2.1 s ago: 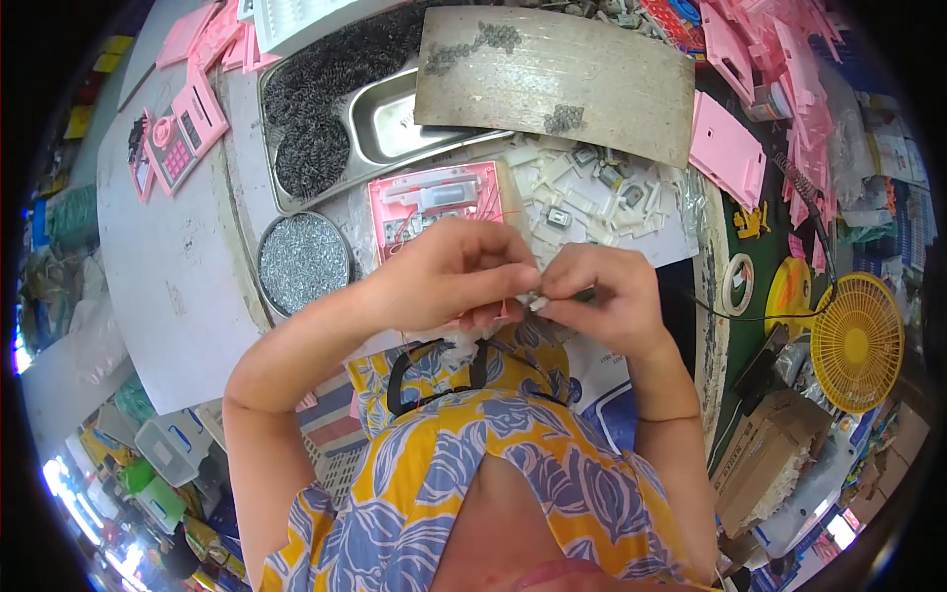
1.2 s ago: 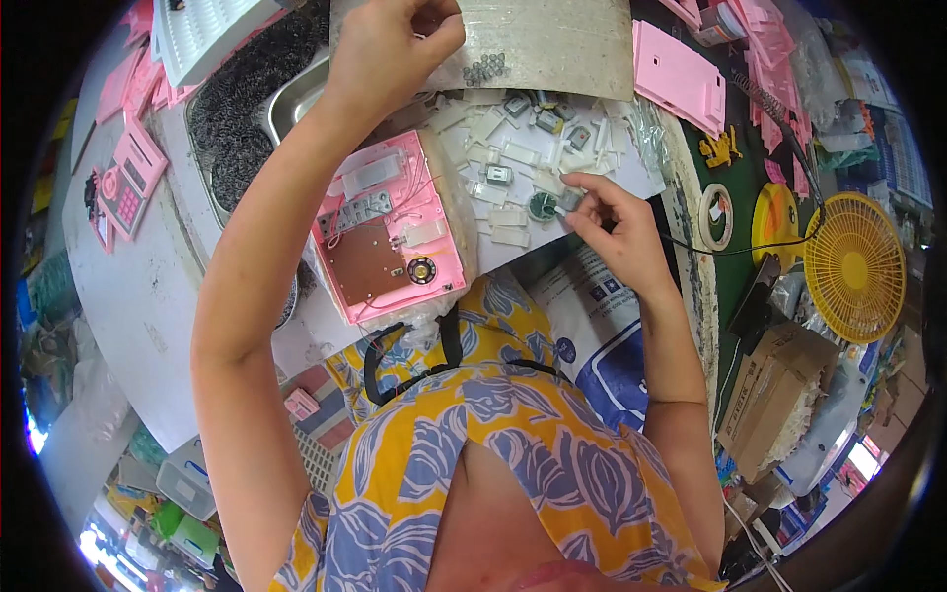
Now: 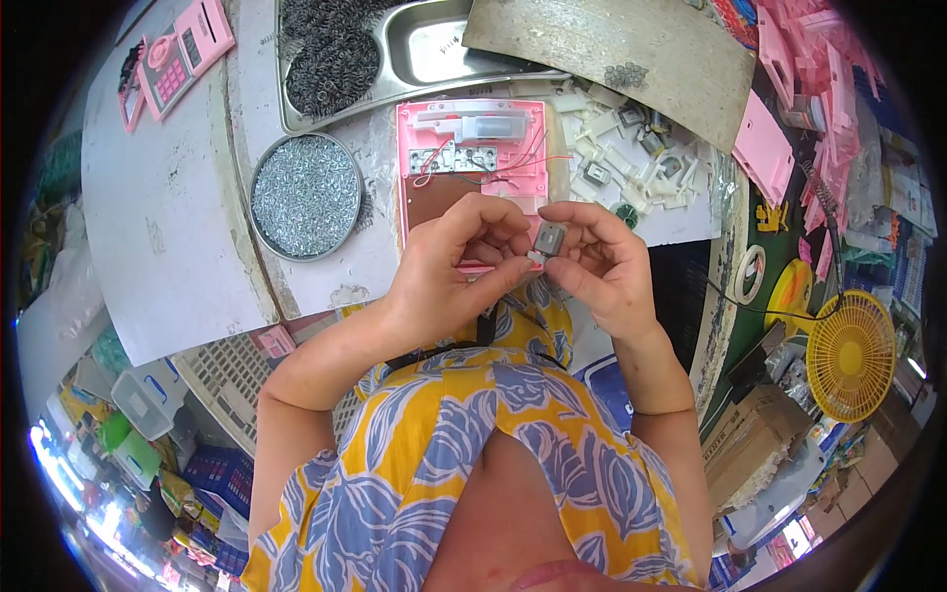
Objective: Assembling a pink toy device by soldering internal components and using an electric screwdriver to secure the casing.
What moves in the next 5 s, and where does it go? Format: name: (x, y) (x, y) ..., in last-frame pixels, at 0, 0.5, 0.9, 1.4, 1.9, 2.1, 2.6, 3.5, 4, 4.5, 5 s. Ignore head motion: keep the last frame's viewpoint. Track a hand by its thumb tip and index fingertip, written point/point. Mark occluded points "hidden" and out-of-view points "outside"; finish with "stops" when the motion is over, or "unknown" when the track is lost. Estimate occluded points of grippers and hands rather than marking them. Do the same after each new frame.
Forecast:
small silver DC motor: (549, 238) (542, 268) (535, 272) (569, 221) (557, 242) (549, 201) (533, 214) (539, 192) (530, 169) (526, 166) (523, 164)
tiny gray plastic gear: (534, 258) (523, 268) (516, 268) hidden hidden hidden hidden hidden hidden hidden hidden
left hand: (527, 267)/(522, 224) (509, 273)/(513, 260) (500, 272)/(507, 252) (513, 179)/(499, 162) (491, 183)/(492, 177) (449, 183)/(452, 171) (500, 229)/(498, 213) (474, 220)/(473, 191) (459, 207)/(452, 173) (460, 136)/(475, 113) (478, 218)/(486, 201)
right hand: (546, 268)/(540, 211) (529, 286)/(536, 225) (536, 290)/(540, 259) (571, 233)/(583, 212) (568, 246)/(568, 226) (552, 209)/(556, 187) (542, 225)/(543, 215) (541, 205)/(542, 182) (537, 184)/(538, 153) (495, 183)/(495, 169) (513, 200)/(518, 188)

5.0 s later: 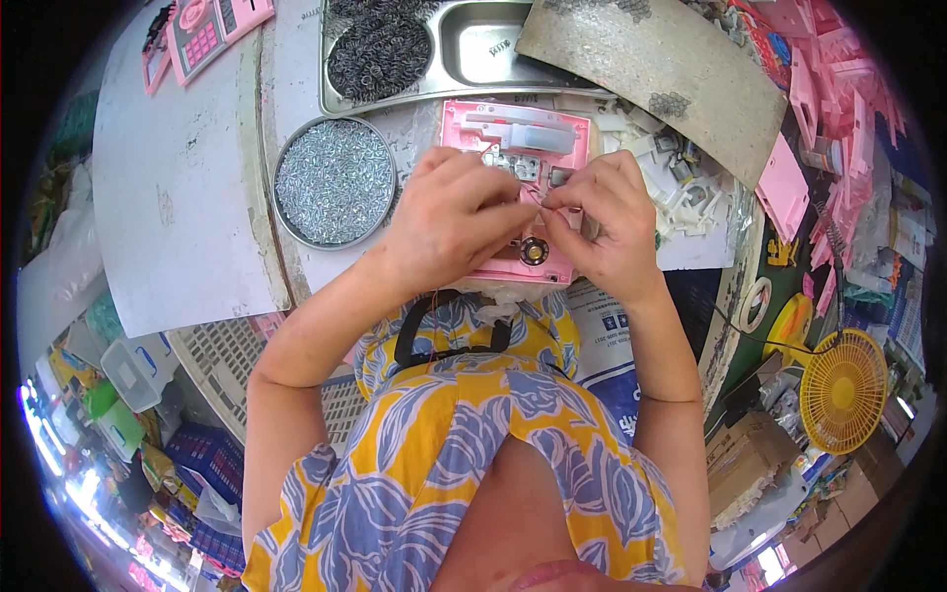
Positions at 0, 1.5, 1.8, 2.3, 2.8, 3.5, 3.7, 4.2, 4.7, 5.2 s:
black soldering iron: (838, 260) (828, 318) (695, 274) (674, 264) (680, 275) (701, 271) (702, 269) (704, 268) (681, 255) (670, 250)
left hand: (511, 226)/(523, 210) (545, 193)/(545, 180) (543, 195)/(546, 182) (545, 193)/(546, 182) (543, 194)/(540, 186) (546, 195)/(544, 185) (547, 195)/(545, 184) (548, 195)/(550, 180) (551, 202)/(548, 191) (550, 202)/(551, 189)
right hand: (548, 212)/(555, 200) (830, 329)/(826, 315) (655, 267)/(671, 250) (627, 259)/(646, 239) (630, 277)/(658, 259) (652, 271)/(683, 255) (650, 272)/(681, 255) (650, 269)/(679, 252) (624, 256)/(650, 236) (619, 252)/(643, 232)

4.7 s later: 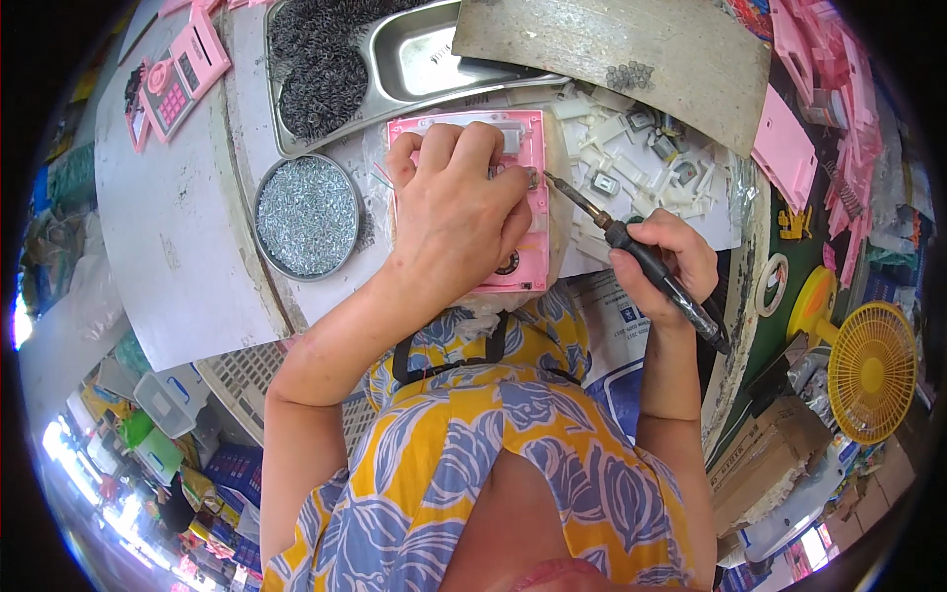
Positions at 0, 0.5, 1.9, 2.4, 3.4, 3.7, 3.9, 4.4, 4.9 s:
black soldering iron: (636, 252) (627, 247) (679, 217) (523, 140) (611, 227) (589, 238) (585, 238) (587, 240) (580, 232)
left hand: (517, 205)/(512, 194) (517, 204)/(516, 190) (440, 189)/(439, 176) (473, 185)/(483, 187) (468, 169)/(459, 164) stops
right hand: (605, 252)/(630, 227) (600, 248)/(623, 223) (651, 224)/(685, 193) (489, 162)/(488, 99) (594, 243)/(612, 207) (572, 248)/(578, 217) (568, 245)/(570, 214) (572, 249)/(569, 225) (565, 235)/(558, 212)

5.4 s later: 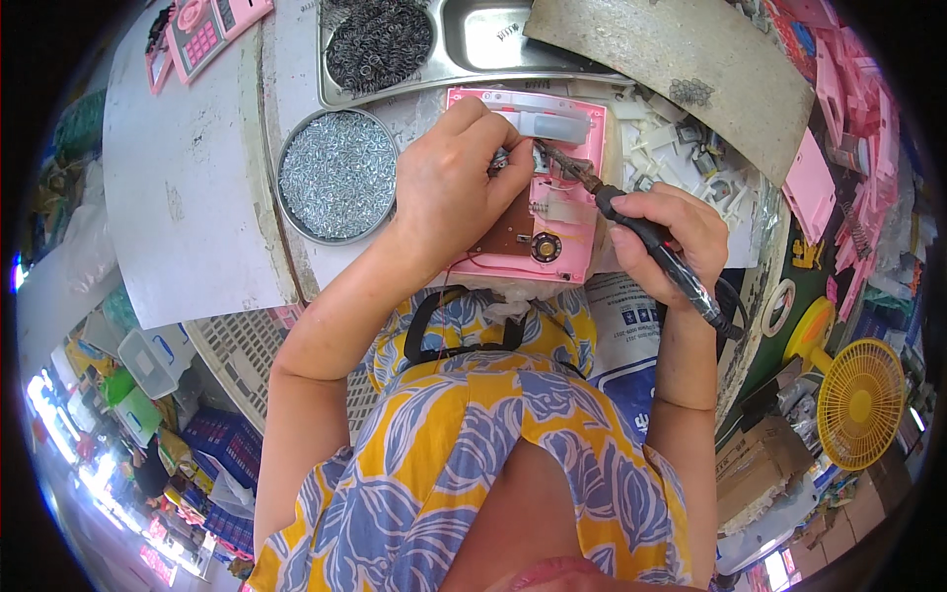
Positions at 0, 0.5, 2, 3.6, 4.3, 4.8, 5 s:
black soldering iron: (632, 223) (638, 234) (745, 260) (668, 305) (677, 313) (667, 308) (669, 308)
left hand: (525, 149)/(510, 149) (524, 148)/(509, 148) (550, 239)/(554, 228) (540, 243)/(553, 231) (532, 245)/(550, 239) (530, 255)/(543, 241) (529, 256)/(543, 242)
right hand: (610, 228)/(621, 199) (618, 238)/(628, 211) (693, 271)/(728, 240) (642, 309)/(644, 283) (656, 329)/(659, 294) (638, 314)/(642, 287) (639, 312)/(640, 288)

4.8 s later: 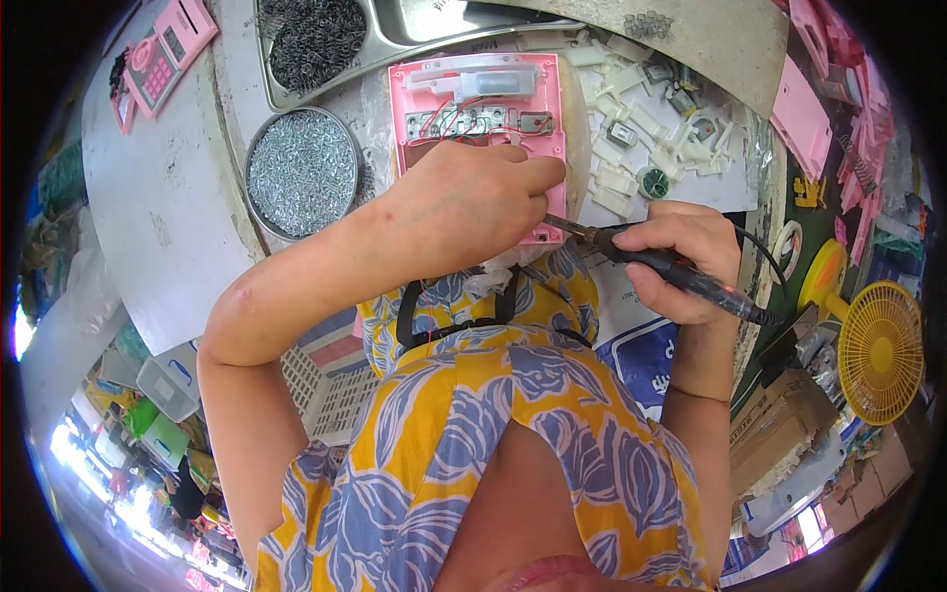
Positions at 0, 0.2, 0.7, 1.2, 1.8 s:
black soldering iron: (636, 253) (637, 252) (861, 282) (868, 214) (893, 229)
left hand: (504, 221)/(516, 204) (503, 222)/(516, 206) (494, 214)/(503, 202) (504, 204)/(515, 194) (481, 202)/(499, 172)
right hand: (626, 270)/(626, 239) (626, 267)/(623, 240) (863, 281)/(864, 273) (876, 221)/(871, 212) (536, 244)/(534, 195)

